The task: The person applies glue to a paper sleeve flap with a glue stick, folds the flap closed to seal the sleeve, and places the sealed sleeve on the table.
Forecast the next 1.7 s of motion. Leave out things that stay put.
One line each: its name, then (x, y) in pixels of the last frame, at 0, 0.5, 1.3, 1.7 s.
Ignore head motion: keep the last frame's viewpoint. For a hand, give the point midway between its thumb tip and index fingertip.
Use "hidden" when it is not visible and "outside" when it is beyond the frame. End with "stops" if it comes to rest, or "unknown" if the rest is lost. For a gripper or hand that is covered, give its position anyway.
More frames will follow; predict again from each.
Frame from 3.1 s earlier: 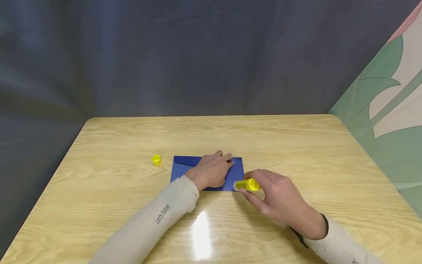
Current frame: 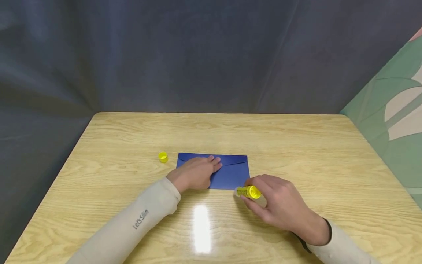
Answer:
left hand: (219, 170) (219, 166) (215, 166) (219, 161)

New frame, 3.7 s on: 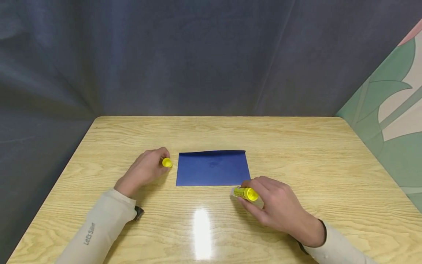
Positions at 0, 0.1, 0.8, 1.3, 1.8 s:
yellow glue stick cap: (167, 163) (170, 162) (213, 187) (215, 188) (216, 190)
left hand: (173, 166) (178, 166) (220, 191) (225, 194) (227, 194)

